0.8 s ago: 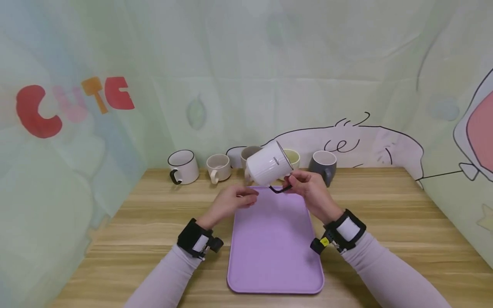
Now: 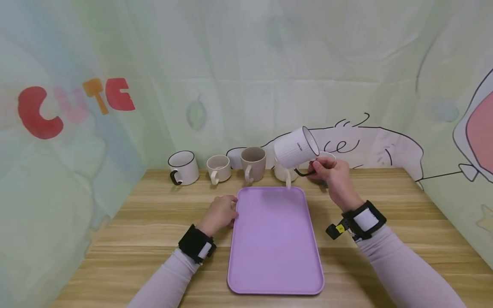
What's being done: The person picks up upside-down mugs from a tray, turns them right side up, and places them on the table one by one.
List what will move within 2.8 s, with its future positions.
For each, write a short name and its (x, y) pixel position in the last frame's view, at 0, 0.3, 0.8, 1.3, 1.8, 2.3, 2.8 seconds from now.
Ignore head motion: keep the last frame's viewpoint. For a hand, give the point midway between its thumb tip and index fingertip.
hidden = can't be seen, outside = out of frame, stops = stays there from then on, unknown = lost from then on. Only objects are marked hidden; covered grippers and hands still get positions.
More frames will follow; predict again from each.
white mug with black rim and handle: (296, 148) (317, 141) (350, 142) (361, 149) (363, 162) (362, 165) hidden
right hand: (301, 162) (319, 156) (349, 155) (360, 161) (361, 169) (360, 171) unknown

